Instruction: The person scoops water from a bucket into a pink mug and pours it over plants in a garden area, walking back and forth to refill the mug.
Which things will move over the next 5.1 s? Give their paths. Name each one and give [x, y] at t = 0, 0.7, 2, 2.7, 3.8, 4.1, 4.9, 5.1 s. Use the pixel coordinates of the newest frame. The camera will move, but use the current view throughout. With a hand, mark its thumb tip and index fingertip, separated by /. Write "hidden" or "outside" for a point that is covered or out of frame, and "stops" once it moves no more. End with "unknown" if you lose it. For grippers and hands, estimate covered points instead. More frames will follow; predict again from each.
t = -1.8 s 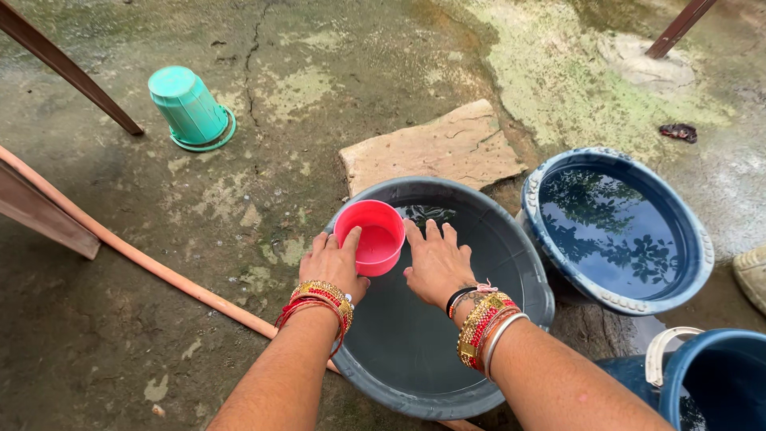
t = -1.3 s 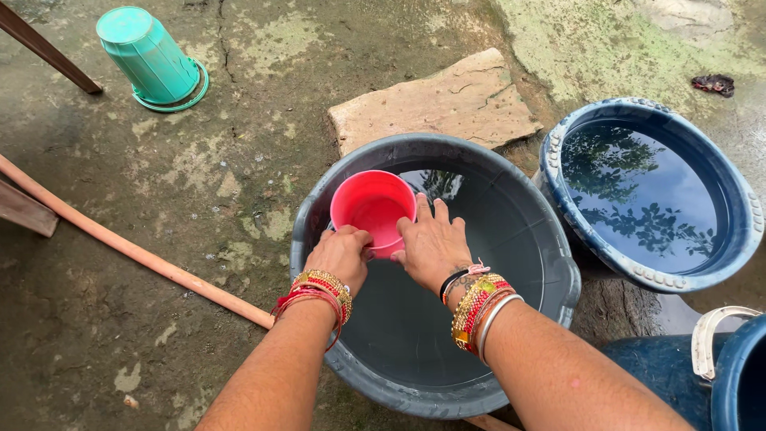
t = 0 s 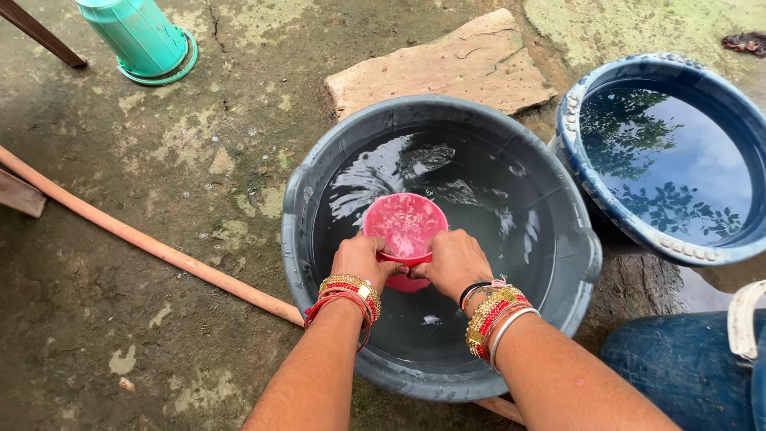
pink plastic mug: [405, 237] [526, 120] hidden hidden hidden hidden hidden hidden
left hand: [404, 272]/[385, 258] [498, 168]/[462, 133] unknown
right hand: [413, 275]/[437, 262] [539, 186]/[604, 162] unknown

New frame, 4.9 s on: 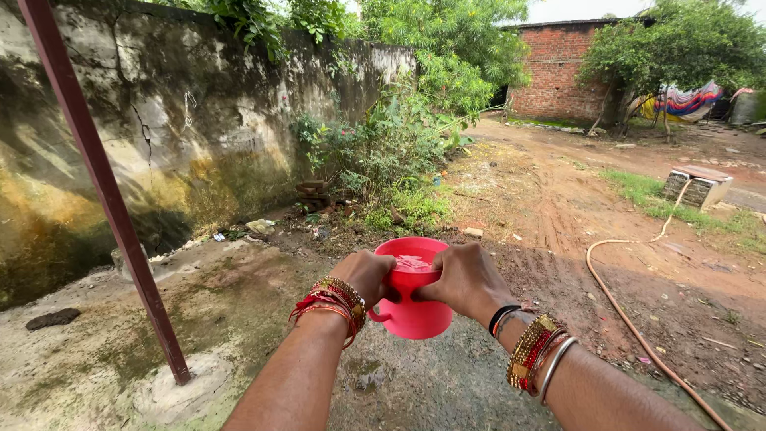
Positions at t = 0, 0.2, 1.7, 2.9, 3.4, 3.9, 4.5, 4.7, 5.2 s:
pink plastic mug: [413, 289] [400, 263] [392, 157] [360, 132] [342, 129] [326, 122] [305, 114] [300, 111] [296, 112]
left hand: [396, 299]/[389, 282] [385, 266]/[382, 252] [385, 158]/[382, 151] [355, 136]/[351, 131] [338, 133]/[334, 127] [322, 126]/[318, 121] [301, 117]/[298, 112] [297, 114]/[294, 109] [293, 114]/[291, 110]
right hand: [417, 299]/[436, 284] [401, 270]/[418, 257] [396, 156]/[404, 153] [363, 132]/[368, 129] [344, 129]/[350, 126] [328, 122]/[333, 119] [307, 113]/[312, 111] [302, 111]/[306, 108] [298, 112]/[302, 109]

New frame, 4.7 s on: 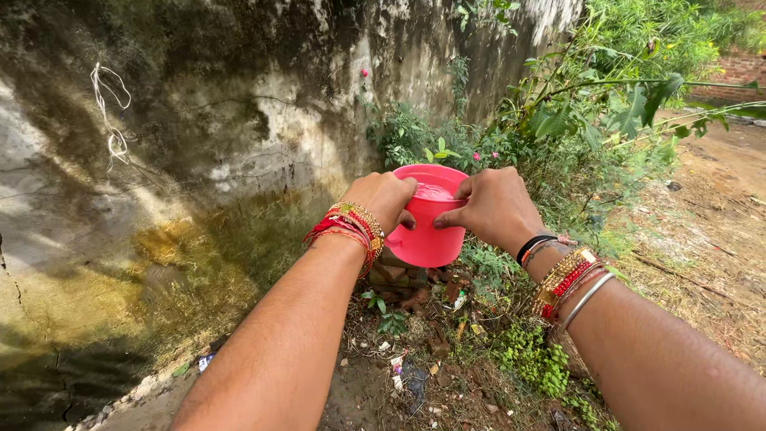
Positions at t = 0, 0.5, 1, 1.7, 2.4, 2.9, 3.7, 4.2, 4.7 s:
pink plastic mug: [427, 215] [400, 180] [394, 159] [382, 143] [403, 126] [410, 145] [404, 167] stops
left hand: [410, 222]/[399, 199] [389, 184]/[383, 167] [385, 164]/[380, 150] [376, 146]/[371, 135] [398, 128]/[397, 116] [405, 143]/[402, 136] [401, 158]/[405, 156] stops
right hand: [439, 225]/[458, 204] [409, 185]/[425, 169] [403, 163]/[418, 150] [387, 145]/[403, 137] [400, 131]/[428, 98] [414, 138]/[418, 137] [410, 159]/[412, 159] stops

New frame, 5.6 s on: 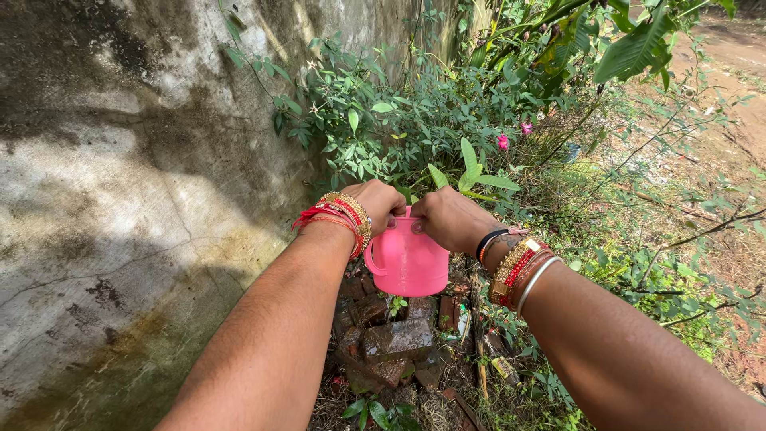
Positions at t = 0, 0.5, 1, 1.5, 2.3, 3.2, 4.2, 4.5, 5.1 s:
pink plastic mug: [408, 254] [411, 256] [409, 259] [404, 260] [385, 268] [378, 278] [386, 266] [389, 259] [386, 250]
left hand: [390, 226]/[397, 217] [390, 225]/[400, 216] [389, 226]/[396, 219] [377, 225]/[388, 223] [366, 230]/[376, 225] [356, 238]/[371, 233] [363, 228]/[377, 223] [373, 218]/[361, 202] [370, 208]/[358, 220]
right hand: [416, 227]/[417, 224] [419, 225]/[420, 223] [421, 221]/[420, 222] [415, 225]/[414, 225] [402, 230]/[395, 229] [390, 238]/[390, 235] [399, 225]/[396, 224] [407, 218]/[402, 219] [407, 214]/[404, 214]

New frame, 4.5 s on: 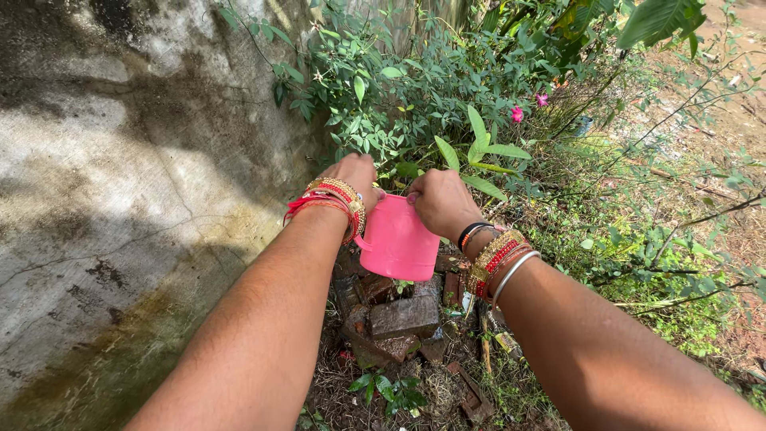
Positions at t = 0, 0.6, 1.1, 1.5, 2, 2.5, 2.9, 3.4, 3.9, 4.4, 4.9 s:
pink plastic mug: [399, 238] [396, 229] [395, 232] [392, 232] [391, 228] [384, 227] [378, 230] [372, 232] [366, 232] [361, 229] [362, 226]
left hand: [382, 195]/[369, 178] [379, 185]/[366, 197] [370, 200]/[383, 192] [371, 197]/[383, 192] [363, 193]/[379, 187] [363, 194]/[375, 191] [360, 192]/[369, 191] [355, 195]/[364, 191] [348, 195]/[357, 192] [344, 189]/[355, 188] [348, 185]/[356, 186]
right hand: [418, 195]/[412, 196] [419, 191]/[415, 190] [419, 195]/[415, 197] [419, 198]/[415, 198] [416, 197]/[416, 198] [405, 207]/[403, 201] [399, 211]/[399, 208] [394, 212]/[391, 209] [390, 212]/[387, 207] [385, 209]/[382, 202] [386, 208]/[382, 202]

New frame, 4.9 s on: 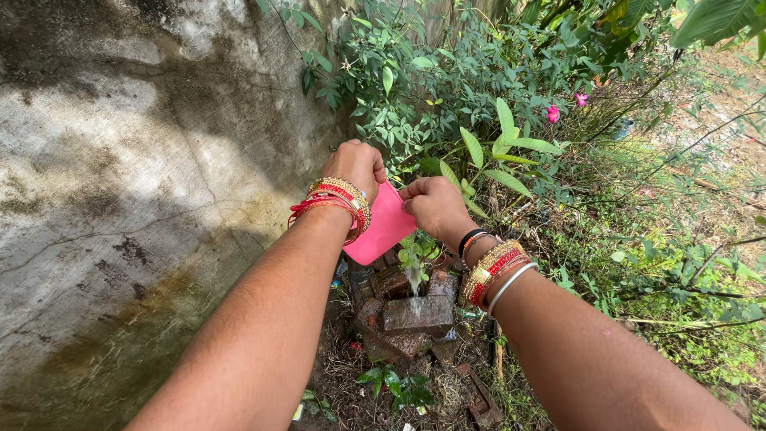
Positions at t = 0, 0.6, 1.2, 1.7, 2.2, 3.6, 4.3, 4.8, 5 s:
left hand: [369, 180]/[378, 181] [372, 177]/[381, 178] [373, 180]/[383, 179] [374, 180]/[386, 181] [378, 182]/[388, 181] [384, 179]/[394, 180] [380, 174]/[388, 172] [366, 176]/[373, 177] [365, 179]/[372, 181]

